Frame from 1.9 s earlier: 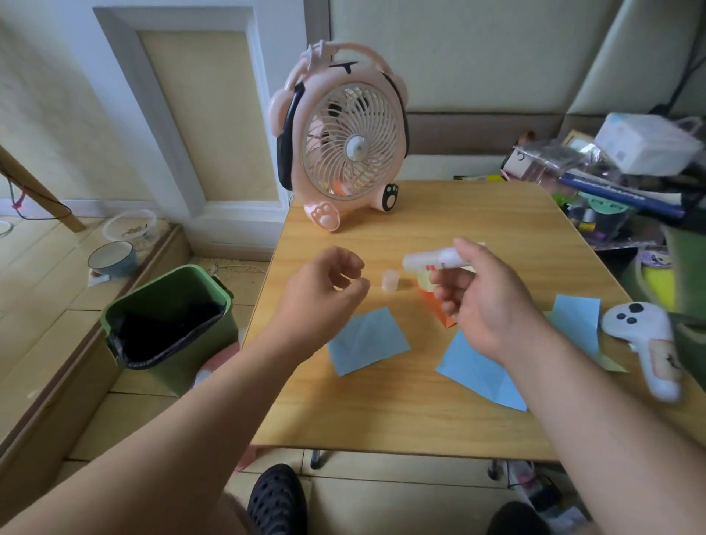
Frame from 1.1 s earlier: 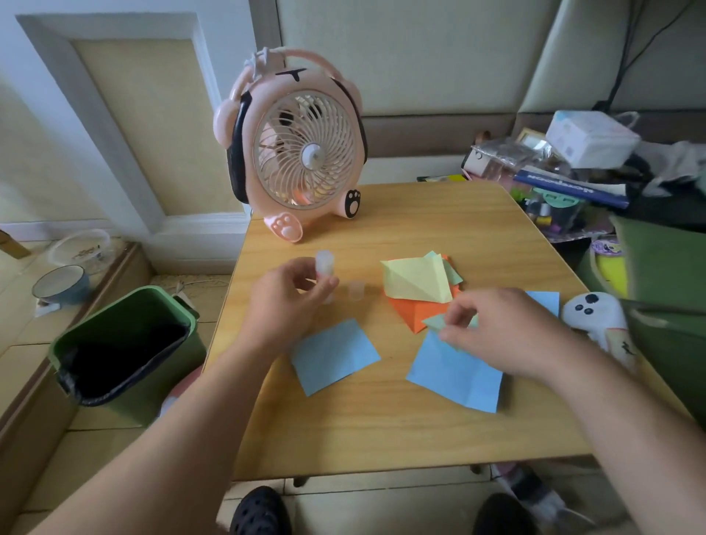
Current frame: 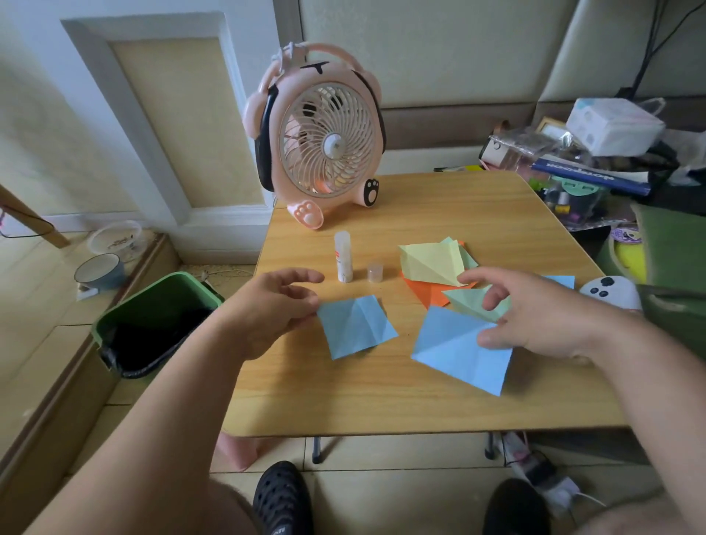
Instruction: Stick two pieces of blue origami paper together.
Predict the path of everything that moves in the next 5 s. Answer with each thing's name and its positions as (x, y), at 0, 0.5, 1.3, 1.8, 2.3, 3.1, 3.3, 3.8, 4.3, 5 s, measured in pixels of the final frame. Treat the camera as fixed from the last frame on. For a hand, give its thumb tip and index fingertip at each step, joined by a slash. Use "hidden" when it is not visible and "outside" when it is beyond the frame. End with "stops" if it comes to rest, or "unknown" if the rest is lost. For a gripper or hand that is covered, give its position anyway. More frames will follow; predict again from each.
blue origami paper: (356, 325) (353, 331) (355, 332) (372, 368) (372, 368) (372, 368) (372, 368) hidden hidden hidden
blue origami paper: (462, 349) (423, 296) (415, 286) (398, 295) (372, 315) (366, 335) (370, 339) (369, 343) stops
left hand: (317, 304)/(324, 284) (300, 307)/(305, 310) (331, 338)/(337, 346) (341, 401)/(352, 406) (351, 350)/(342, 335) (351, 364)/(351, 352) (357, 370)/(357, 356) (356, 374)/(355, 353) (354, 378)/(356, 355) (355, 381)/(358, 356)
right hand: (473, 340)/(454, 283) (438, 294)/(429, 279) (432, 283)/(426, 281) (410, 299)/(413, 302) (387, 314)/(380, 308) (389, 349)/(407, 343) (394, 358)/(397, 348) (393, 371)/(387, 350) (392, 372)/(390, 355) (393, 374)/(388, 356)

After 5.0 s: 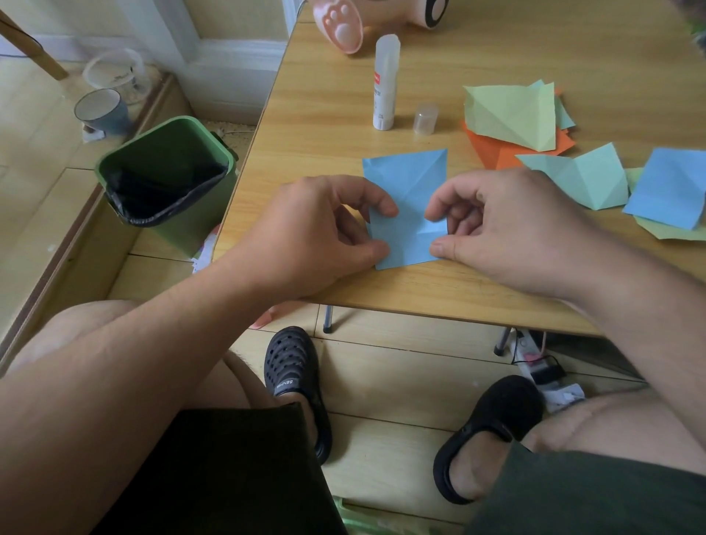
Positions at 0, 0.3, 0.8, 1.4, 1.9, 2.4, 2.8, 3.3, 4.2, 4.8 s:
blue origami paper: (407, 208) (406, 208) (403, 208) (403, 204) (404, 211) (408, 218) (410, 221) (404, 225) (405, 221) (400, 213)
left hand: (381, 250)/(391, 218) (379, 252)/(394, 221) (379, 248)/(412, 216) (415, 258)/(409, 215) (399, 257)/(409, 206) (393, 259)/(385, 95) (389, 258)/(407, 175) (380, 234)/(382, 190) (377, 236)/(376, 200) (396, 235)/(387, 162)
right hand: (432, 249)/(431, 224) (430, 252)/(430, 225) (429, 250)/(423, 220) (417, 253)/(428, 227) (408, 257)/(419, 193) (414, 245)/(439, 90) (413, 238)/(419, 159) (407, 242)/(422, 209) (402, 228)/(416, 204) (404, 225)/(416, 202)

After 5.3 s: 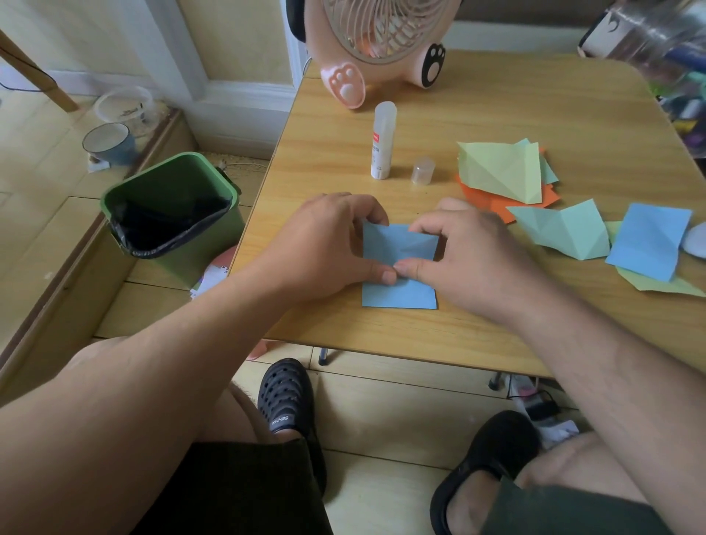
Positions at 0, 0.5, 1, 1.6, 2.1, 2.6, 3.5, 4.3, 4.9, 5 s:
left hand: (398, 280)/(383, 231) (396, 277)/(385, 239) (401, 262)/(399, 230) (372, 249)/(383, 229) (384, 250)/(391, 228) (392, 249)/(394, 226) (386, 232)/(386, 219) (399, 220)/(391, 218) (388, 207)/(386, 208) (389, 203)/(385, 206)
right hand: (392, 265)/(403, 240) (393, 260)/(406, 248) (396, 261)/(409, 244) (401, 253)/(413, 246) (401, 248)/(404, 237) (393, 245)/(399, 237) (411, 242)/(413, 230) (406, 226)/(414, 225) (402, 217)/(417, 220) (405, 213)/(415, 219)

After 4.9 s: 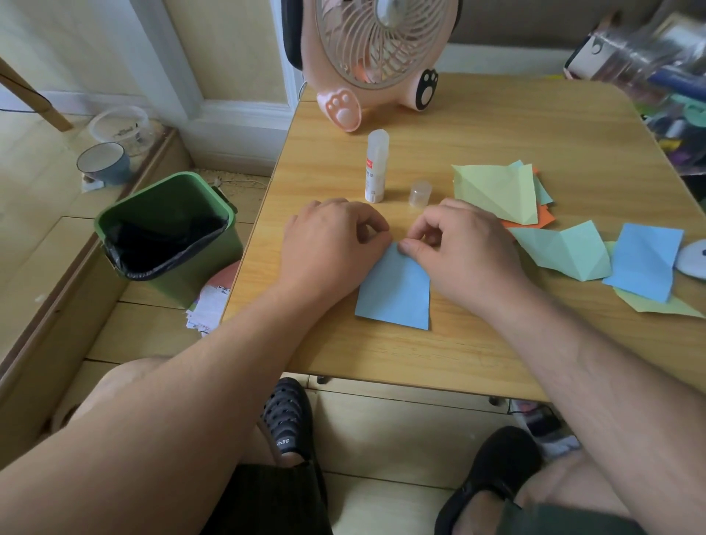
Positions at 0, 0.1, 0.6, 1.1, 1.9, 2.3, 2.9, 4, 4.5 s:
blue origami paper: (395, 286) (392, 284) (406, 287) (406, 283) (401, 274) (417, 256) (432, 246) (412, 236) (440, 205)
left hand: (387, 231)/(385, 232) (388, 227)/(383, 230) (401, 264)/(415, 236) (440, 318)/(399, 267) (385, 279)/(378, 276) (407, 231)/(393, 181) (395, 253)/(397, 264) (367, 177)/(355, 225) (355, 185)/(357, 229)
right hand: (401, 241)/(416, 244) (403, 237)/(414, 242) (416, 236)/(420, 240) (419, 262)/(417, 253) (407, 339)/(406, 289) (430, 241)/(433, 247) (475, 207)/(475, 237) (455, 197)/(483, 243) (486, 180)/(488, 214)

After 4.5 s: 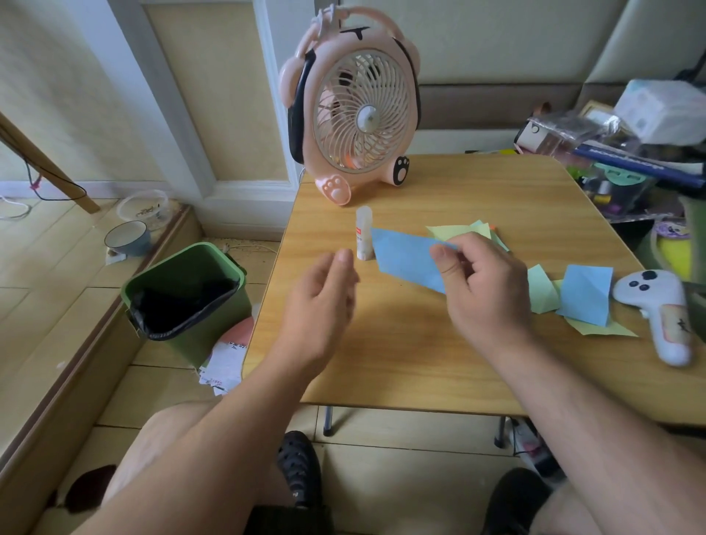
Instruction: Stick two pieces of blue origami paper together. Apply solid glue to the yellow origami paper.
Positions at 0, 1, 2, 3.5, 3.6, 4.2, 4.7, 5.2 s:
blue origami paper: (413, 260) (317, 255) (324, 248) stops
yellow origami paper: (460, 232) (460, 232) (460, 232) (460, 232) (460, 232) (460, 232) (505, 218) (550, 201)
orange origami paper: (461, 276) (461, 276) (461, 276) (461, 276) (461, 276) (461, 276) (482, 257) (506, 228)
light green origami paper: (541, 289) (541, 289) hidden (422, 333) (418, 338) (423, 289) (401, 267) (462, 259)
left hand: (347, 250)/(351, 282) (307, 260)/(305, 257) (389, 303)/(410, 289) (381, 325)/(413, 317) (381, 318)/(405, 318) (394, 293)/(415, 286) (387, 277)/(397, 267) (447, 256)/(455, 231)
right hand: (442, 241)/(448, 265) (335, 271)/(336, 261) (468, 261)/(462, 257) (446, 330)/(447, 332) (461, 331)/(451, 335) (484, 249)/(506, 254) (515, 236)/(516, 254) (564, 219)/(552, 228)

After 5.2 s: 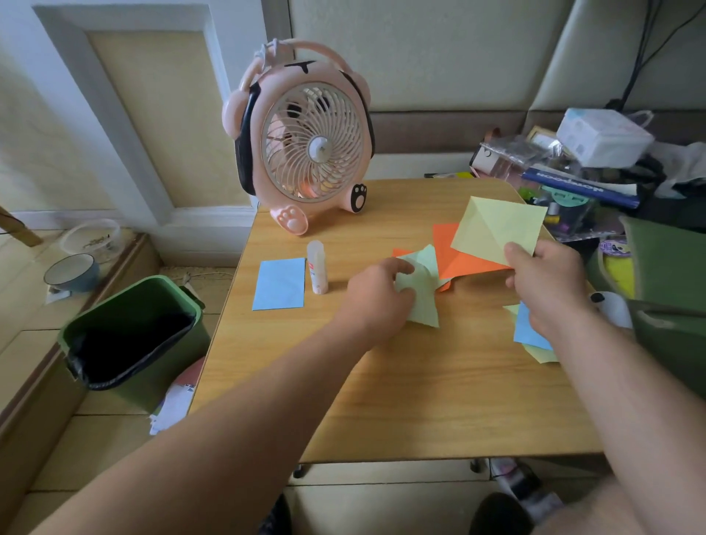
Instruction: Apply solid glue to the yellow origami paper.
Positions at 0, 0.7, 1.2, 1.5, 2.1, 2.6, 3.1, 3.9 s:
white glue stick: (318, 267) (318, 267) (318, 267) (318, 267) (318, 267) (318, 267) (318, 267) (337, 243)
yellow origami paper: (499, 231) (352, 336) (324, 332) (330, 342) (335, 358) (329, 367) (341, 363) (350, 364)
orange origami paper: (460, 256) (370, 373) (387, 340) (420, 324) (418, 310) stops
light green origami paper: (419, 289) (396, 266) (396, 266) (396, 266) (396, 266) (396, 266) (396, 266) hidden
left hand: (404, 287)/(411, 261) (355, 323)/(353, 297) (310, 336)/(305, 274) (312, 348)/(326, 301) (320, 356)/(307, 268) (260, 340)/(308, 342) (341, 390)/(349, 355) (326, 385)/(342, 361)
right hand: (514, 245)/(504, 254) (373, 329)/(388, 323) (395, 311)/(411, 316) (425, 298)/(433, 289) (346, 321)/(345, 305) (382, 359)/(353, 367) (364, 300)/(350, 302) (343, 264)/(319, 238)

